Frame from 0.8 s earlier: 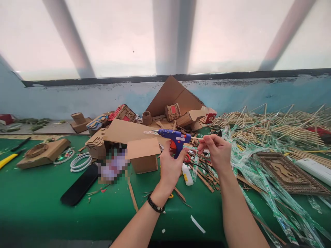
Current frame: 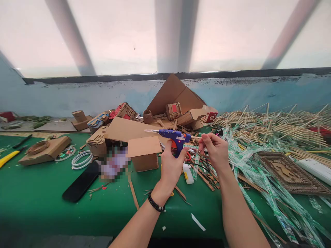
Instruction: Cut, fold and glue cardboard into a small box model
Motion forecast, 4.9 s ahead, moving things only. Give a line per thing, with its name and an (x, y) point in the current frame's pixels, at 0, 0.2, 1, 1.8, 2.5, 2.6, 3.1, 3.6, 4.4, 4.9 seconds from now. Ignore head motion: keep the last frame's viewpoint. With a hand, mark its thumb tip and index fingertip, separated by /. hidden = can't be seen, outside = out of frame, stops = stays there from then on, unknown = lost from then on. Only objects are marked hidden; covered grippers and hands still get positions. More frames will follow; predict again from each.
blue hot glue gun: (175, 136) (176, 136) (178, 134) (176, 133) (175, 133) (175, 133) (175, 133) (175, 133) (180, 133) (189, 136)
thin wooden stick: (198, 138) (198, 138) (200, 137) (198, 137) (197, 137) (197, 137) (197, 136) (197, 136) (202, 134) (213, 138)
left hand: (189, 146)/(180, 141) (187, 146)/(181, 143) (186, 139)/(188, 144) (186, 140)/(185, 145) (185, 139)/(184, 147) (185, 139)/(183, 147) (185, 138)/(185, 143) (184, 138)/(185, 145) (186, 135)/(190, 140) (196, 143)/(198, 148)
right hand: (203, 134)/(199, 143) (203, 134)/(199, 143) (205, 133)/(203, 140) (203, 134)/(199, 141) (202, 133)/(198, 141) (202, 133)/(198, 141) (201, 133)/(197, 141) (202, 133)/(196, 141) (208, 130)/(205, 138) (207, 146)/(209, 145)

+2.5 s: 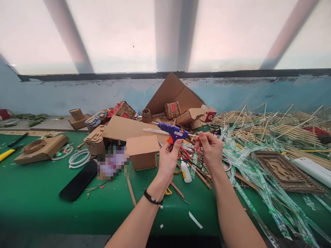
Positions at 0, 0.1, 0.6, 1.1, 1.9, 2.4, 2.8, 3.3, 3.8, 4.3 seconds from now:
blue hot glue gun: (173, 132) (173, 132) (173, 132) (173, 132) (178, 132) (186, 135) (183, 146) (195, 147) (193, 144) (194, 140)
thin wooden stick: (195, 136) (195, 136) (195, 135) (195, 135) (200, 133) (210, 137) hidden hidden hidden hidden
small cardboard box model: (143, 152) (143, 152) (143, 152) (143, 152) (143, 152) (143, 152) (143, 152) (143, 152) (146, 153) (151, 154)
left hand: (183, 138)/(182, 146) (183, 138)/(181, 146) (183, 137)/(183, 142) (182, 137)/(183, 144) (184, 134)/(188, 140) (194, 142)/(196, 147) (189, 154)/(190, 155) (187, 168)/(186, 160) (143, 158)/(129, 147) (140, 150)/(132, 145)
right hand: (200, 133)/(196, 140) (200, 133)/(195, 140) (199, 132)/(195, 140) (200, 132)/(194, 140) (206, 130)/(203, 138) (205, 145)/(207, 144) (194, 162)/(189, 160) (189, 166)/(194, 165) (186, 162)/(191, 160) (187, 158)/(192, 155)

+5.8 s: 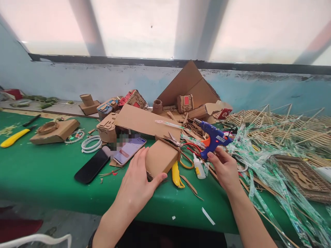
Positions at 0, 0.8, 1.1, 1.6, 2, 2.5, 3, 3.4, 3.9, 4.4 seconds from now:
blue hot glue gun: (214, 136) (204, 140) (203, 140) (199, 145) (189, 150) (186, 151) (191, 149) stops
left hand: (161, 170)/(148, 148) (156, 174)/(156, 163) (150, 151)/(137, 137) (156, 150)/(148, 138) (145, 151)/(141, 144) (194, 180)/(200, 185) (203, 180)/(208, 171) (206, 175)/(198, 166) (201, 153)/(203, 148) (204, 153)/(206, 151)
right hand: (206, 153)/(209, 150) (199, 157)/(202, 153) (198, 156)/(201, 153) (196, 159)/(200, 157) (193, 160)/(193, 158) (197, 160)/(193, 154) (201, 159)/(198, 152) (202, 158)/(200, 152) (204, 158)/(200, 151) (207, 161)/(202, 150)

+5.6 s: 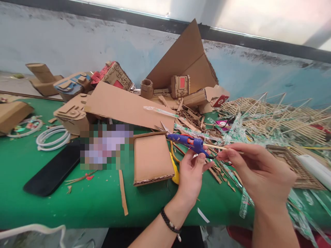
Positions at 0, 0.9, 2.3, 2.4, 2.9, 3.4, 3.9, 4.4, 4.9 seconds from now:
left hand: (207, 152)/(206, 148) (209, 152)/(205, 147) (206, 151)/(206, 153) (207, 151)/(206, 153) (206, 151)/(205, 153) (205, 151)/(204, 152) (204, 151)/(202, 149) (206, 153)/(192, 149) (205, 150)/(191, 140)
right hand: (225, 153)/(226, 148) (232, 147)/(224, 145) (233, 151)/(226, 149) (232, 150)/(225, 149) (231, 149)/(223, 148) (231, 150)/(224, 149) (236, 149)/(229, 148) (238, 148)/(229, 149) (238, 141)/(230, 145)

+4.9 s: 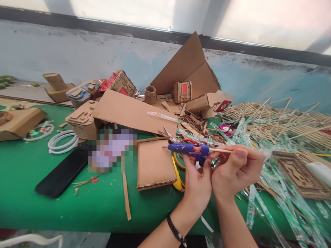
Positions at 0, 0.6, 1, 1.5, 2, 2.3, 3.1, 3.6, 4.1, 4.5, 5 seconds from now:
thin wooden stick: (221, 151) (218, 149) (217, 150) (216, 150) (215, 152) (215, 152) (215, 152) (215, 152) (217, 153) stops
left hand: (208, 156)/(194, 145) (208, 150)/(193, 139) (208, 149)/(195, 141) (207, 150)/(199, 146) (206, 151)/(201, 147) (207, 151)/(202, 146) (207, 151)/(203, 147) (208, 150)/(204, 146) (209, 151)/(205, 146) stops
right hand: (239, 148)/(232, 151) (234, 147)/(228, 150) (233, 147)/(227, 149) (232, 147)/(226, 150) (229, 150)/(223, 152) (230, 150)/(224, 152) (228, 150)/(223, 151) (230, 150)/(223, 152) (231, 151)/(225, 153) stops

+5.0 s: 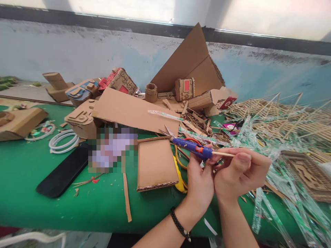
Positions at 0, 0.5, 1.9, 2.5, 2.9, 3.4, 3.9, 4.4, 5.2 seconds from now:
blue hot glue gun: (193, 147) (192, 148) (191, 148) (193, 148) (190, 149) (187, 150) (184, 150) stops
thin wooden stick: (224, 154) (224, 154) (221, 152) (225, 155) (221, 155) (215, 157) (211, 161) (211, 159) (211, 156)
left hand: (214, 153)/(210, 148) (214, 154)/(210, 148) (212, 153)/(208, 147) (215, 155)/(209, 146) (212, 155)/(206, 147) (208, 156)/(203, 149) (207, 155)/(202, 149) (205, 155)/(203, 148) (204, 155)/(202, 149)
right hand: (241, 153)/(233, 154) (239, 152)/(234, 155) (234, 148)/(229, 151) (241, 153)/(234, 155) (238, 153)/(232, 155) (231, 154)/(226, 155) (222, 164)/(205, 163) (223, 159)/(211, 157) (224, 156)/(218, 157)

